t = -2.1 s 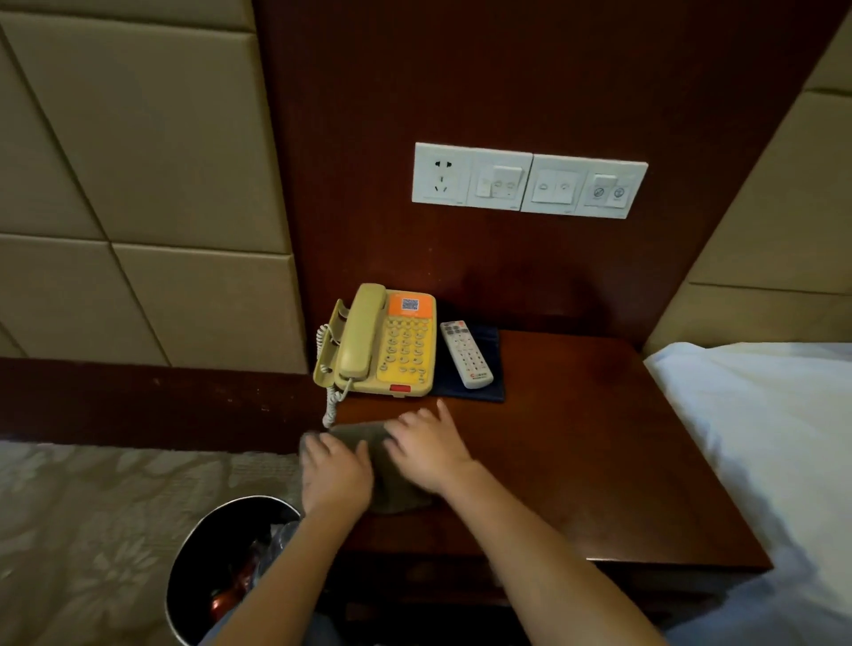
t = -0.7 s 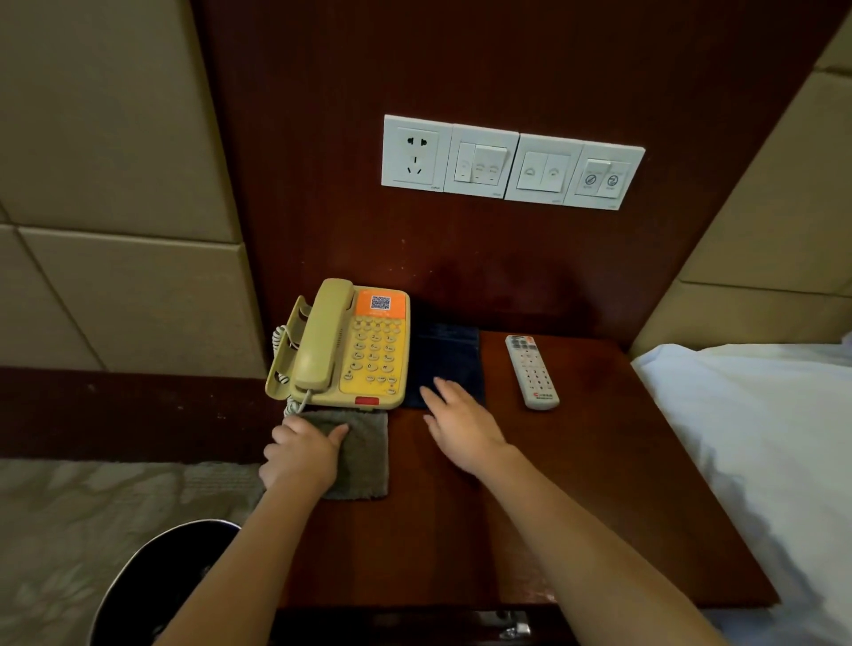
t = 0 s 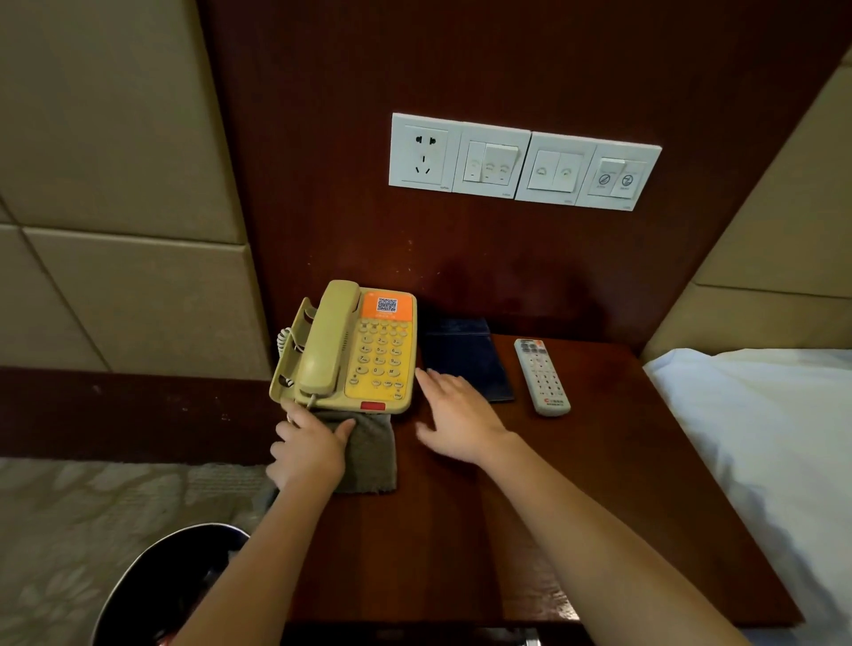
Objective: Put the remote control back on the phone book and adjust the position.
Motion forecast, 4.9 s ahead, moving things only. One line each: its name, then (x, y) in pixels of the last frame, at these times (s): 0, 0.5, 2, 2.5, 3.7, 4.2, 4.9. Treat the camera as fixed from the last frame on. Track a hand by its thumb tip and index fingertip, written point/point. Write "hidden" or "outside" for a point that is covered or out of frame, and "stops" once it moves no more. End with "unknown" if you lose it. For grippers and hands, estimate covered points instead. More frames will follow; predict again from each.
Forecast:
gray-green rag: (351, 453) (351, 451) (350, 452) (351, 458) (319, 577) (326, 495) (314, 535)
white remote control: (542, 377) (542, 377) (517, 369) (508, 365) stops
left hand: (349, 416)/(279, 401) (349, 417)/(296, 404) (346, 417)/(289, 398) (347, 428)/(280, 405) (322, 534)/(275, 523) (327, 457)/(310, 452) (308, 510)/(303, 523)
right hand: (415, 419)/(417, 361) (391, 411)/(420, 353) (504, 394)/(525, 364) (489, 376)/(503, 339) (366, 579)/(333, 523) (348, 501)/(338, 449) (320, 459)/(314, 442)

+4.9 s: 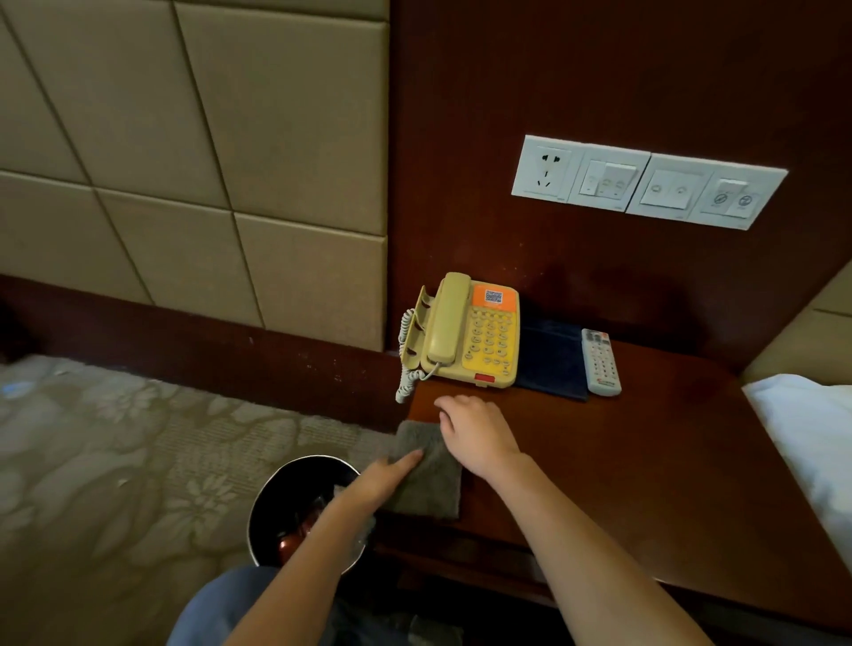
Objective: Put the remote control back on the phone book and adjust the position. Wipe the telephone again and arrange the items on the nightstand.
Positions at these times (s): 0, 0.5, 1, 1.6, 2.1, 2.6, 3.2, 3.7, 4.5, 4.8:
gray-green rag: (423, 470) (398, 529) (376, 461) (448, 530) (502, 371) (499, 289) (459, 290) (465, 294) (466, 283) (479, 284)
left hand: (423, 448)/(413, 461) (379, 502)/(389, 521) (379, 466)/(378, 482) (427, 502)/(428, 498) (498, 342)/(506, 349) (445, 346)/(425, 322) (445, 355)/(433, 333) stops
right hand: (439, 408)/(433, 397) (446, 423)/(443, 422) (472, 422)/(468, 422) (511, 437)/(506, 435) (504, 382)/(512, 335) (492, 299)/(500, 276) (433, 298)/(438, 280) (439, 304)/(442, 281) (445, 283)/(449, 270) (463, 277)/(468, 267)

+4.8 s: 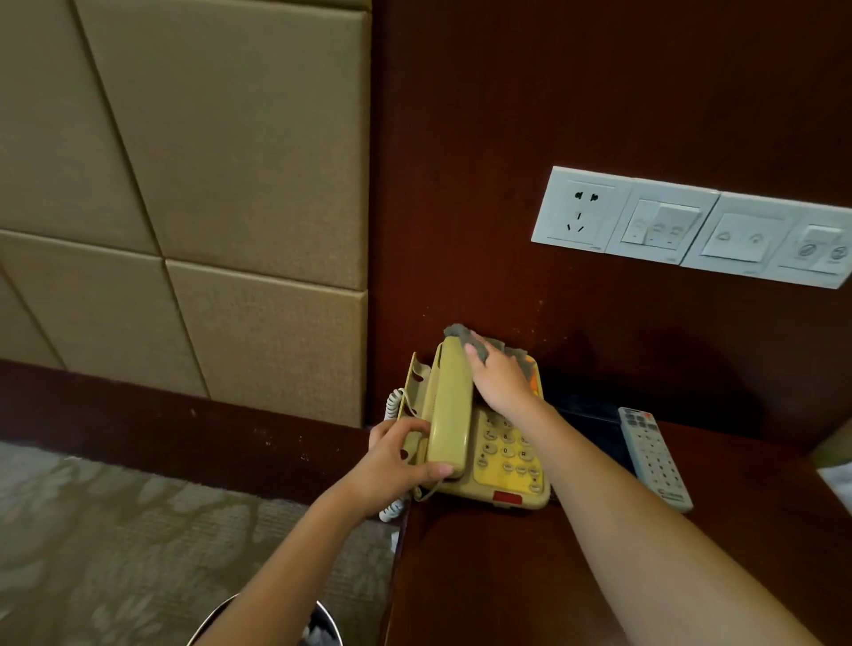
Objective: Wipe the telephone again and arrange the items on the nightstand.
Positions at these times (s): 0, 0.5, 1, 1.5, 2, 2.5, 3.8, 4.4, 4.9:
gray-green rag: (487, 352) (512, 359) (518, 421) (516, 458) (510, 397) (540, 509) (779, 481) (835, 526) outside
left hand: (452, 464)/(436, 426) (454, 465)/(437, 425) (455, 462)/(438, 421) (453, 466)/(428, 418) (449, 468)/(426, 422) (504, 477)/(495, 425) (742, 487)/(735, 446) (823, 539)/(817, 487) outside
right hand: (468, 344)/(471, 329) (496, 371)/(506, 346) (489, 446)/(481, 402) (494, 492)/(479, 439) (484, 414)/(482, 380) (514, 566)/(495, 507) (751, 510)/(758, 456) (833, 555)/(849, 507) outside

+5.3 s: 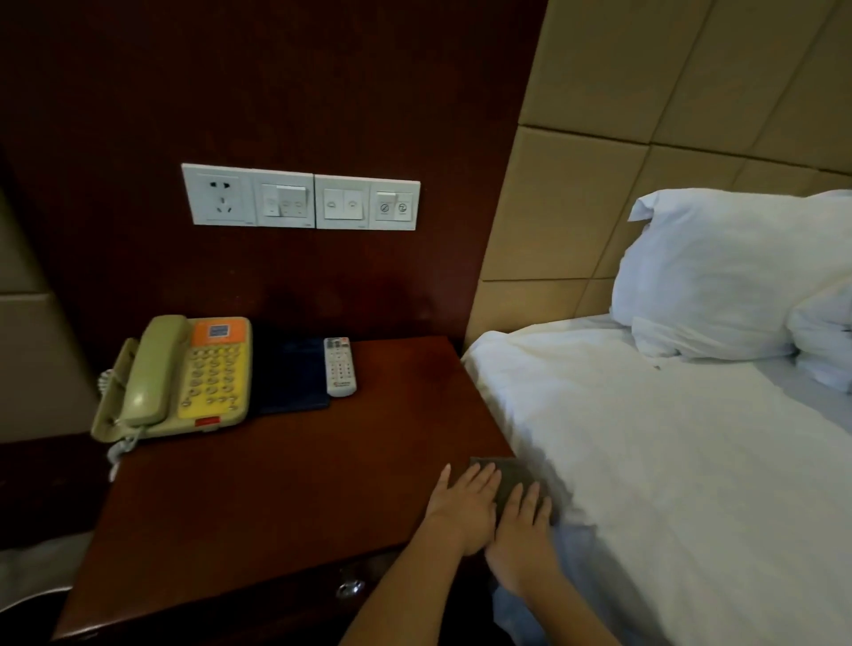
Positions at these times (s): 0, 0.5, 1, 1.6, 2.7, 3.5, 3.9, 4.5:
gray-green rag: (503, 487) (216, 498) (221, 552) (423, 500) (161, 584) (153, 593) (213, 445) (149, 421)
left hand: (494, 499)/(495, 465) (172, 534)/(169, 497) (176, 621)/(167, 557) (400, 536)/(398, 478) (116, 645)/(115, 568) (131, 531)/(143, 527) (161, 390)/(169, 384) (194, 290)/(199, 280)
right hand: (490, 509)/(522, 479) (171, 563)/(197, 499) (209, 622)/(191, 562) (447, 567)/(410, 514) (141, 641)/(122, 590) (217, 537)/(211, 536) (272, 386)/(264, 387) (201, 305)/(197, 283)

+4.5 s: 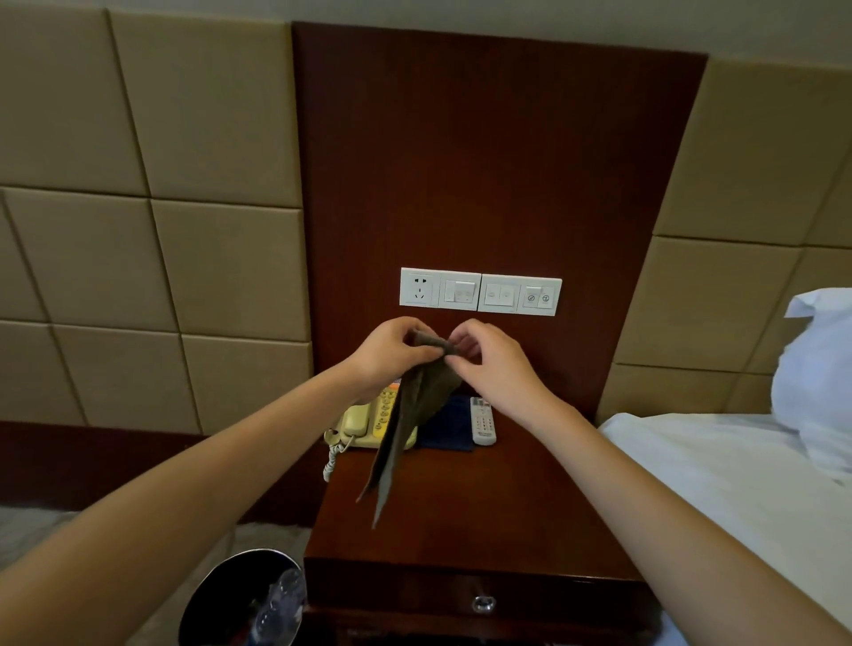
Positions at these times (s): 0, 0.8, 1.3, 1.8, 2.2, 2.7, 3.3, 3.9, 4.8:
gray-green rag: (411, 413) (437, 389) (430, 432) (422, 456) (423, 531) (412, 530) (412, 529) (347, 522) (363, 522)
left hand: (442, 346)/(443, 341) (398, 311)/(407, 315) (390, 345)/(402, 348) (394, 423)/(400, 434) (388, 496)/(393, 506) (369, 493)/(370, 501) (383, 516)/(377, 510) (319, 498)/(311, 500) (361, 503)/(349, 470)
right hand: (444, 354)/(443, 343) (486, 324)/(490, 314) (469, 357)/(471, 356) (458, 447)/(463, 444) (449, 494)/(450, 499) (435, 487)/(432, 477) (440, 508)/(444, 493) (372, 512)/(381, 481) (371, 518)/(380, 482)

